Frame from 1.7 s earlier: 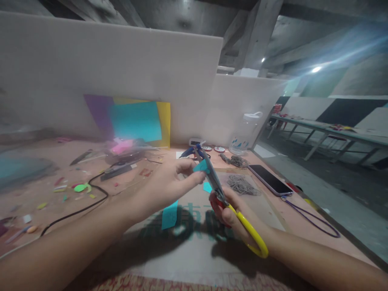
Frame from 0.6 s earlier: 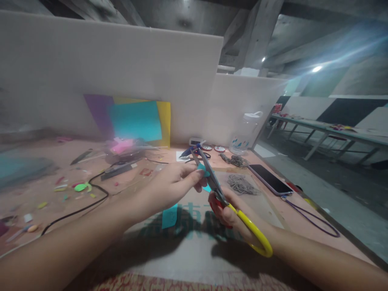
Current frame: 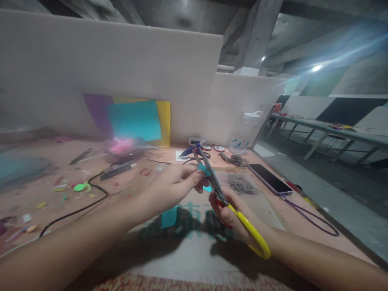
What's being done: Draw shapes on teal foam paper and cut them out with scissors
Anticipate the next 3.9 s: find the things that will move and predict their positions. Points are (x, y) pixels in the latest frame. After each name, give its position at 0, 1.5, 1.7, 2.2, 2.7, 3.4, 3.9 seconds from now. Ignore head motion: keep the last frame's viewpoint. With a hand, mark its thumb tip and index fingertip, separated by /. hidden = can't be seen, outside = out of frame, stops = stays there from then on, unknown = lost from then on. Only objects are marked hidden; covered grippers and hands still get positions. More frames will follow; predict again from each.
tiny teal foam shape: (203, 170) (200, 168) (200, 167) (199, 166) (198, 166) (199, 162) (202, 166)
left hand: (206, 173)/(202, 191) (200, 172)/(195, 185) (199, 170)/(193, 184) (199, 168)/(193, 182) (199, 165)/(189, 179) (201, 167)/(198, 177) (203, 172)/(201, 181)

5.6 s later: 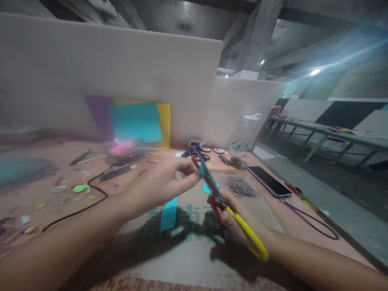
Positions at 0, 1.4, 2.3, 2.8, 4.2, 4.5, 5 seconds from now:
scissors with red and yellow handles: hidden (222, 201) (221, 201) (221, 201) (227, 176) (221, 178) (219, 180)
tiny teal foam shape: (201, 171) (201, 169) (202, 173) (202, 173) (168, 178) (162, 179) (163, 172)
small teal foam square with cut-out hole: hidden (208, 163) (208, 169) (208, 169) (198, 215) stops
left hand: (199, 175)/(196, 183) (201, 173)/(198, 178) (202, 178)/(194, 185) (202, 178)/(193, 185) (169, 181)/(160, 184) (163, 181)/(155, 183) (161, 169)/(160, 170)

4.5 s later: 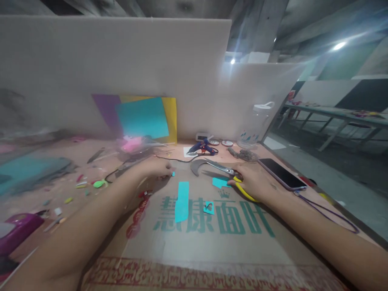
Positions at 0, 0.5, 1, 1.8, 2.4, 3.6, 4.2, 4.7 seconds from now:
scissors with red and yellow handles: (230, 172) (229, 174) (228, 174) (227, 175) (227, 174) (228, 173) (237, 165) (223, 161)
irregular teal foam piece: (221, 183) (221, 183) (221, 183) (221, 183) (221, 183) (221, 183) (219, 172) (209, 179)
left hand: (173, 175)/(165, 178) (170, 164)/(169, 165) (173, 169)/(174, 170) (213, 209)/(210, 201) (209, 208)/(209, 203) (209, 182)/(209, 181) (210, 172)/(209, 176) (205, 168)/(212, 167)
right hand: (229, 180)/(232, 174) (229, 180)/(232, 174) (228, 180)/(232, 175) (227, 181)/(230, 175) (226, 182)/(229, 175) (226, 181)/(228, 173) (229, 170)/(233, 167) (214, 181)/(213, 166)

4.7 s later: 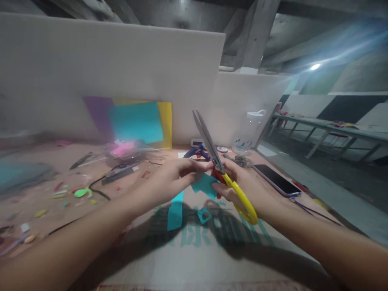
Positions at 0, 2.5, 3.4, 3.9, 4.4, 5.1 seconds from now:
scissors with red and yellow handles: (219, 167) (221, 185) stops
irregular teal foam piece: (205, 185) (205, 197) stops
light purple pen: hidden hidden (221, 198) (220, 198) (237, 183) (243, 201)
left hand: (201, 173)/(208, 173) (152, 156)/(139, 165) (136, 162)/(134, 163) unknown
right hand: (210, 188)/(210, 172) (228, 173)/(219, 162) (209, 188)/(214, 188) (210, 187)/(213, 187) (222, 170)/(228, 175) (222, 193)/(225, 189)

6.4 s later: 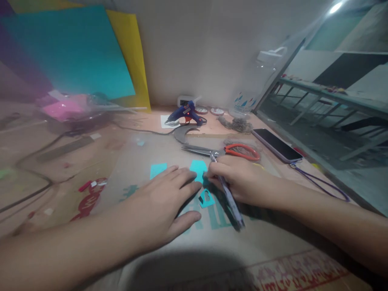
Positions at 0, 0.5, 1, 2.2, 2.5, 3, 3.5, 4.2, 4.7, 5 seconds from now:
light purple pen: (229, 196) (227, 190) (233, 195) (240, 160) (239, 160) (239, 160) (240, 159) (239, 162) (258, 145) (256, 146)
small round metal piece: (206, 178) (206, 171) hidden (211, 144) stops
left hand: (198, 213)/(201, 190) (197, 213)/(201, 190) (197, 214)/(201, 189) (199, 218)/(200, 187) (199, 216)/(200, 187) (198, 218)/(200, 189) (198, 218)/(200, 188) (197, 217)/(201, 187) (199, 216)/(196, 192) (195, 198)/(182, 195)
right hand: (214, 177)/(211, 182) (215, 171)/(213, 175) (214, 176)/(212, 181) (208, 161)/(218, 165) (207, 162)/(216, 166) (209, 161)/(218, 164) (212, 160)/(221, 165) (205, 167)/(220, 170) (223, 138)/(228, 149) (223, 138)/(227, 150)

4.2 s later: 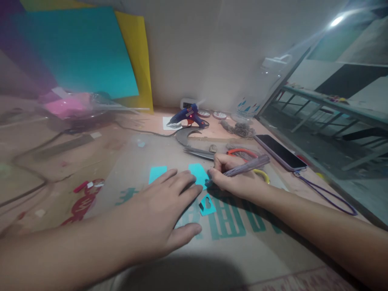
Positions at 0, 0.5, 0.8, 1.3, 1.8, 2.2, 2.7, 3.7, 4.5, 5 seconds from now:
light purple pen: (242, 168) (262, 152) (260, 153) (247, 156) (249, 165) (237, 199) (245, 206) (241, 197) (241, 163) (260, 182)
small round metal piece: (213, 148) (213, 148) (213, 148) (213, 148) (219, 153) (207, 181) (206, 187) (207, 183) (218, 154) (217, 149)
left hand: (197, 226)/(202, 193) (198, 224)/(196, 198) (195, 204)/(181, 201) (199, 210)/(201, 191) (198, 223)/(201, 193) (199, 224)/(199, 192) (199, 224)/(200, 190) (198, 223)/(199, 192) (196, 221)/(200, 195) (198, 217)/(197, 200)
right hand: (207, 172)/(221, 176) (226, 143)/(231, 155) (227, 143)/(229, 155) (225, 145)/(214, 143) (220, 155)/(218, 153) (212, 179)/(207, 182) (212, 184)/(207, 186) (210, 179)/(208, 183) (222, 147)/(223, 147) (225, 164)/(212, 170)

